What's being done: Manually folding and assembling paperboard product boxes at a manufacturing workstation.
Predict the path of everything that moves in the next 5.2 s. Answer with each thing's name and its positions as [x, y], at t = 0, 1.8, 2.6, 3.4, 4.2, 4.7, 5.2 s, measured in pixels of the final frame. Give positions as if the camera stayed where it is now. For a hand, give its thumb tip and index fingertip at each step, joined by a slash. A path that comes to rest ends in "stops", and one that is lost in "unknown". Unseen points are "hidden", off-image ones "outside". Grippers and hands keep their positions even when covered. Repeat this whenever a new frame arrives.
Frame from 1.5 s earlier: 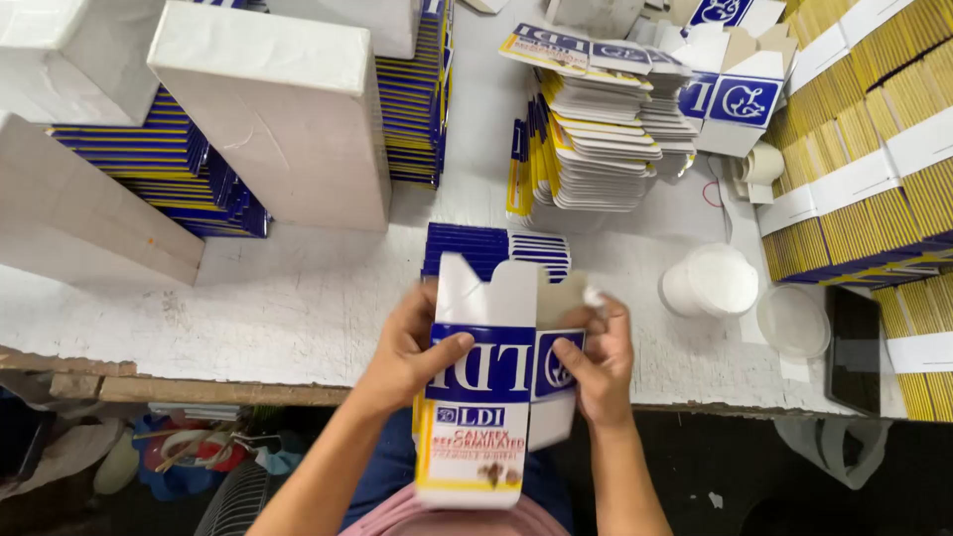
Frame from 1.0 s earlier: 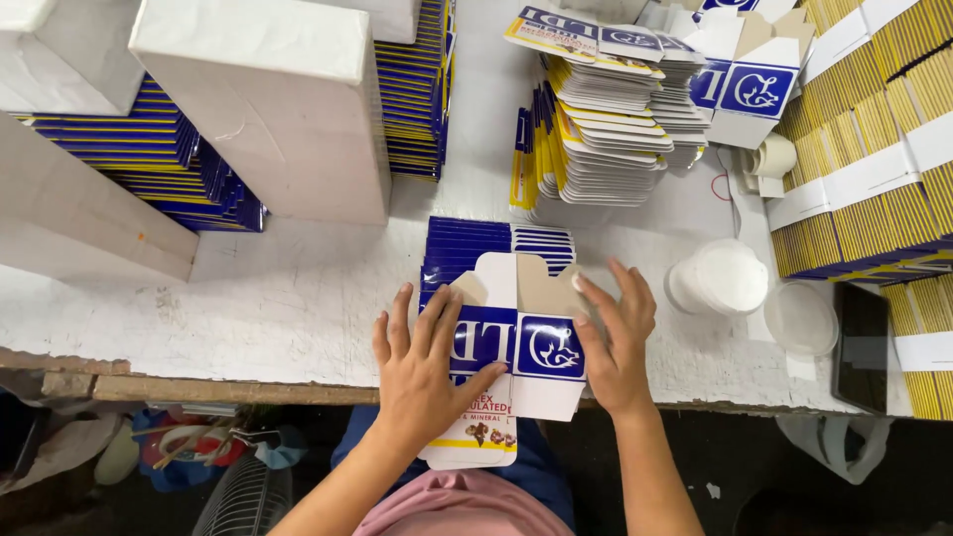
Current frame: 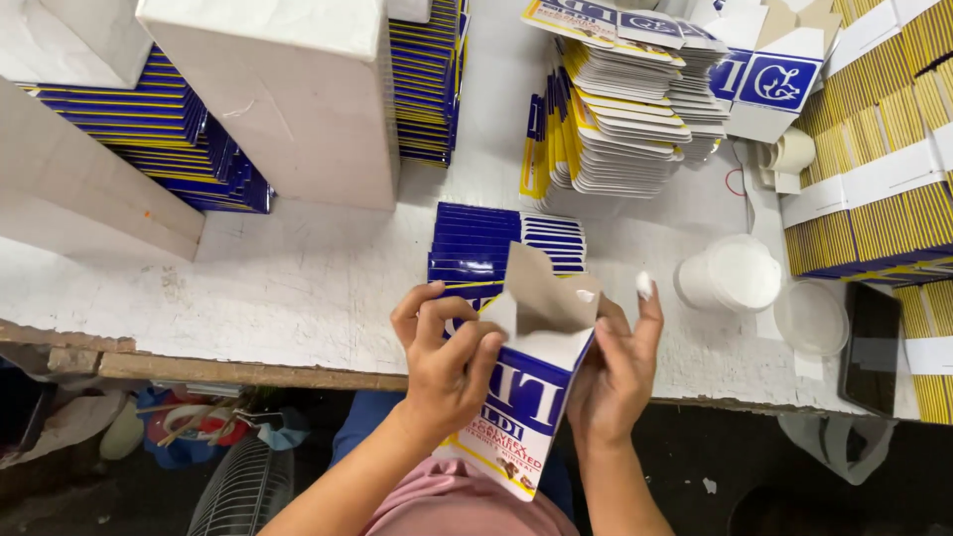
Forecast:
blue and white LDI carton: [514, 372] [504, 274] stops
blue and white LDI carton: [618, 25] hidden [512, 337] [509, 350] [502, 345] [515, 370] [489, 373]
left hand: [496, 334]/[498, 336] [532, 345]/[532, 288] [471, 295]/[486, 292] [466, 322]/[453, 279] [503, 348]/[456, 284] [492, 335]/[475, 308] [445, 291]/[420, 252]

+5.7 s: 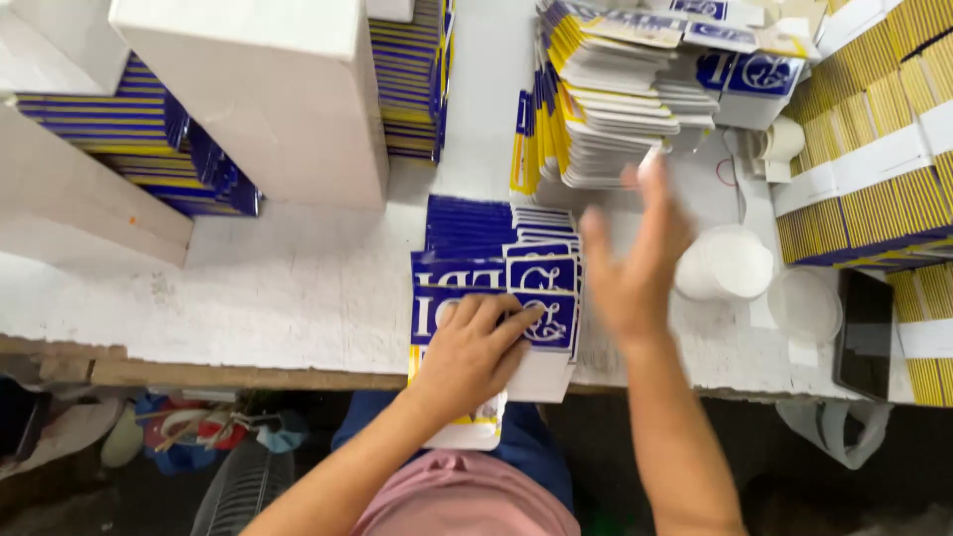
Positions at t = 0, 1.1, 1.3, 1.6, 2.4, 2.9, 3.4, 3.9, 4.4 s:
blue and white LDI carton: [685, 30] [692, 8] [682, 14] [762, 6] [499, 380] [507, 343] [501, 343] [496, 340] [475, 343]
left hand: [528, 352]/[539, 313] [527, 352]/[537, 319] [526, 353]/[535, 317] [522, 358]/[528, 309] [444, 317]/[469, 268] [488, 344]/[456, 283] [495, 352]/[454, 286] [496, 347]/[447, 286] [492, 347]/[446, 292]
right hand: [590, 220]/[654, 162] [768, 34]/outside [760, 60]/[774, 11] [833, 40]/outside [569, 340]/[590, 268] [565, 319]/[607, 257] [599, 307]/[581, 273] [594, 309]/[562, 281] [521, 321]/[510, 276]

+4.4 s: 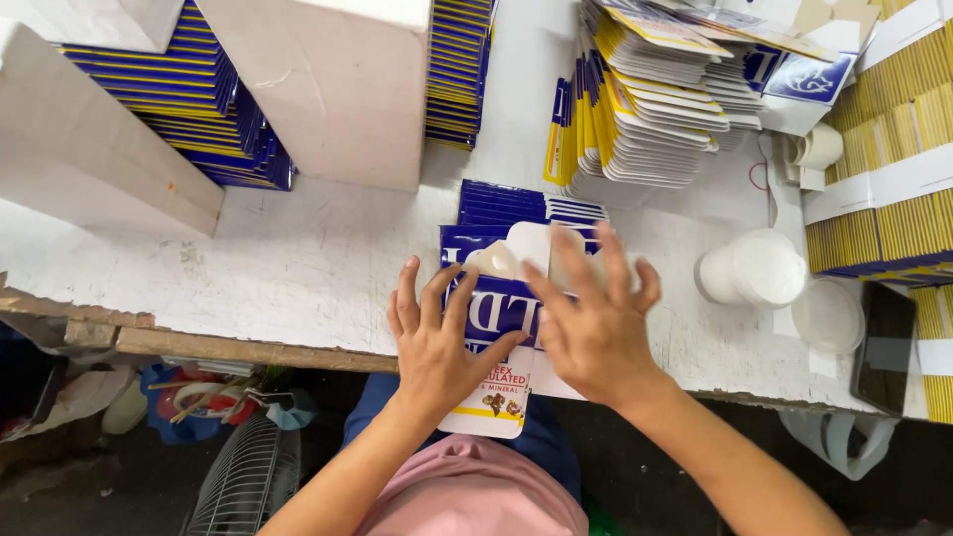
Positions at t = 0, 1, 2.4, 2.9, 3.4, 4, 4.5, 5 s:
blue and white LDI carton: [506, 328] [523, 367] [516, 376] [511, 355] [520, 358] stops
blue and white LDI carton: [655, 27] [655, 27] [655, 27] [655, 27] [685, 14] [512, 342] [513, 372] [514, 326]
left hand: [516, 334]/[474, 276] [495, 306]/[470, 316] [508, 330]/[477, 232] [536, 332]/[539, 303] [561, 355]/[571, 313] [467, 312]/[495, 277] [474, 303]/[497, 290] [524, 342]/[482, 259]
right hand: [548, 310]/[541, 263] [586, 319]/[592, 285] [572, 309]/[639, 265] [565, 296]/[617, 245] [690, 67]/outside [596, 340]/[642, 258] [605, 329]/[590, 294] [672, 304]/[758, 240]

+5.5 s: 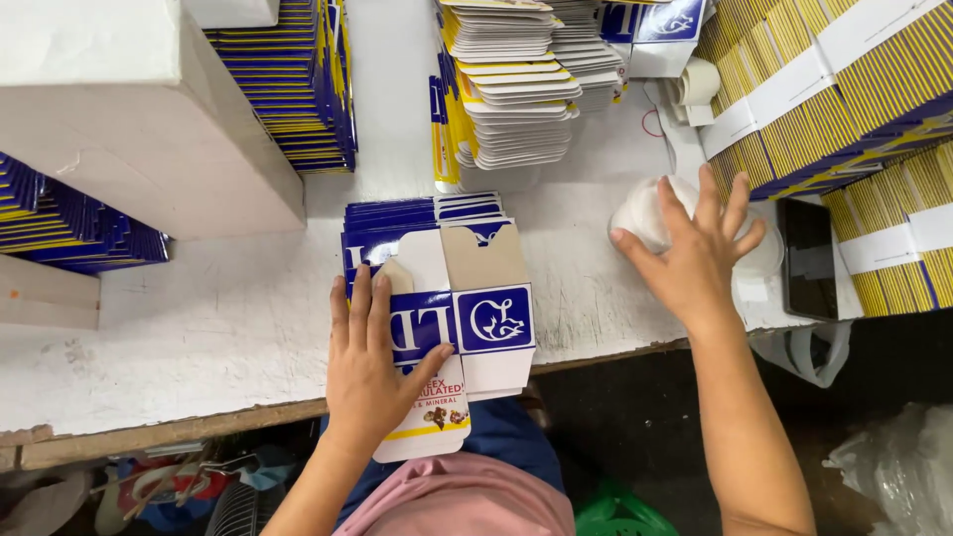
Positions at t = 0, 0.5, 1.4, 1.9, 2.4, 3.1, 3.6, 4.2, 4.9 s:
blue and white LDI carton: [439, 335] [437, 336] [425, 338] [429, 371] [416, 380] [402, 370] stops
left hand: [446, 351]/[377, 282] [445, 352]/[378, 283] [442, 349]/[372, 295] [415, 342]/[381, 322] [416, 337]/[393, 286] [437, 341]/[454, 297] [445, 344]/[461, 299] [441, 341]/[457, 299] [432, 355]/[458, 312]
right hand: [613, 242]/[662, 190] [654, 251]/[652, 223] [452, 317]/[421, 287] [524, 307]/[562, 246] [493, 260]/[522, 212] outside outside [536, 37]/outside outside

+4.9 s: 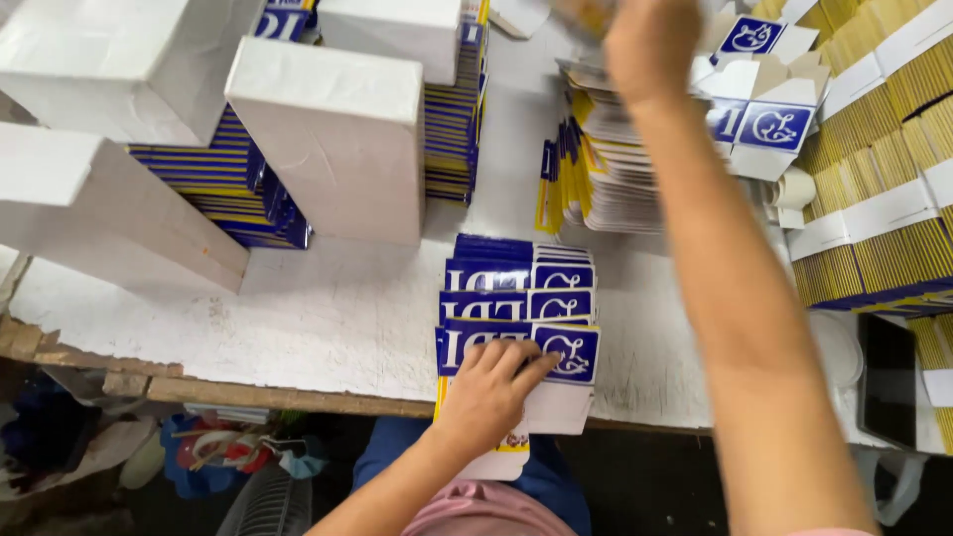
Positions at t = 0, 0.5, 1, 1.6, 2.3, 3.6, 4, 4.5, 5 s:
blue and white LDI carton: [588, 15] [615, 346] [604, 354] [535, 401] [532, 379] [524, 375] [527, 365] [524, 367] [540, 392]
left hand: [519, 385]/[555, 351] [482, 331]/[514, 350] [523, 366]/[550, 331] [541, 395]/[542, 339] [509, 364]/[521, 351] [485, 340]/[468, 280] [528, 373]/[495, 308] [523, 371]/[483, 311] [514, 345]/[512, 327]
right hand: [634, 1]/[629, 13] [608, 354]/[664, 282] [586, 375]/[683, 320] [621, 359]/[720, 305] [617, 340]/[680, 277] [584, 353]/[632, 281] [621, 343]/[626, 299] [515, 353]/[510, 306] [635, 349]/[677, 303]

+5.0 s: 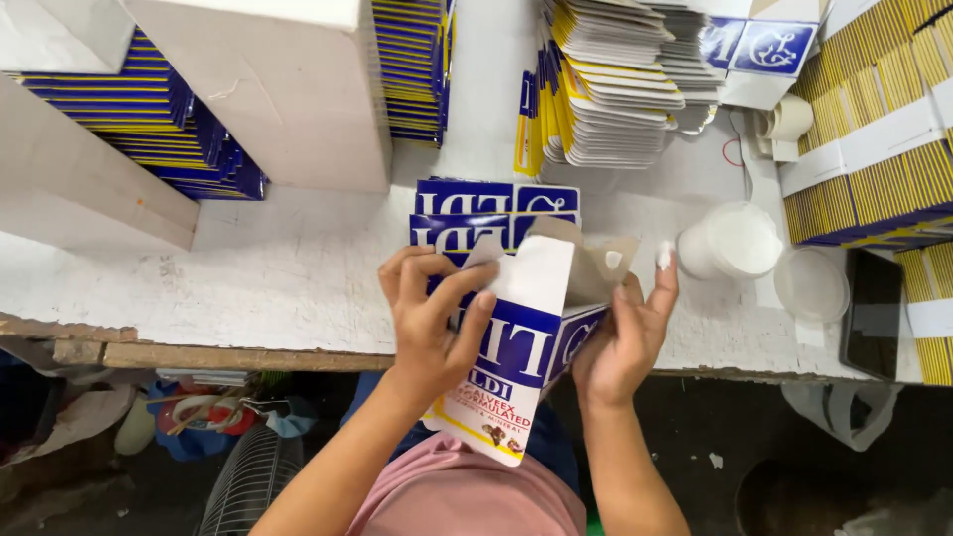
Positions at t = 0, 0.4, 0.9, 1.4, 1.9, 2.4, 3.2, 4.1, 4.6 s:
blue and white LDI carton: [518, 342] [498, 347] [499, 337] [499, 337] [499, 337] [499, 337] hidden hidden hidden
blue and white LDI carton: hidden hidden outside outside [523, 291] [519, 357] [507, 314] [522, 343] [496, 340]
left hand: [490, 294]/[487, 275] [466, 264]/[417, 216] [532, 320]/[546, 284] [530, 319]/[543, 282] [475, 266]/[501, 276] [465, 281]/[492, 313] [505, 322]/[467, 254] [499, 309]/[485, 276] [491, 297]/[476, 240]
right hand: [618, 296]/[665, 246] [564, 281]/[614, 231] [630, 188]/[742, 132] outside [621, 351]/[630, 263] [558, 335]/[585, 248] [608, 282]/[602, 256] [627, 295]/[660, 255] [564, 265]/[604, 220]

